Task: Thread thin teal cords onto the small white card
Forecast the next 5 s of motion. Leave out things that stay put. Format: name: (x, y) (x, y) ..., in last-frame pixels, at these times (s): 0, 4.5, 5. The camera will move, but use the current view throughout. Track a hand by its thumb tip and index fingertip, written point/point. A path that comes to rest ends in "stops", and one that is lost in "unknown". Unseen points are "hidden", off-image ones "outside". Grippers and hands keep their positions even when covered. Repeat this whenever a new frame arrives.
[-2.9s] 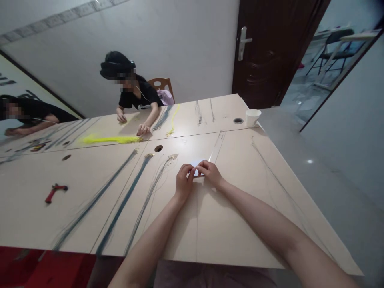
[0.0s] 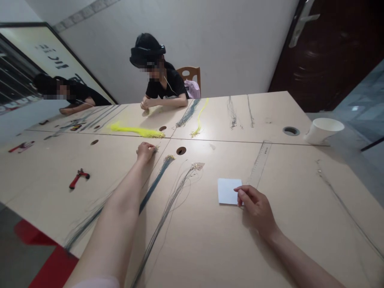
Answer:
left hand: (155, 147)/(153, 148) (132, 81)/(128, 82) unknown

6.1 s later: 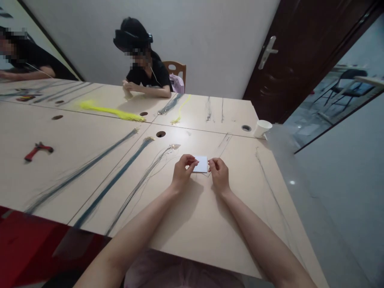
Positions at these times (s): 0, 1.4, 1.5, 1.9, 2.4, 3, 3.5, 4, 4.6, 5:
single thin teal cord: (157, 172) (163, 166) stops
left hand: (198, 163)/(194, 160) (200, 167)/(201, 167) stops
right hand: (212, 162)/(209, 164) (206, 167)/(206, 169) stops

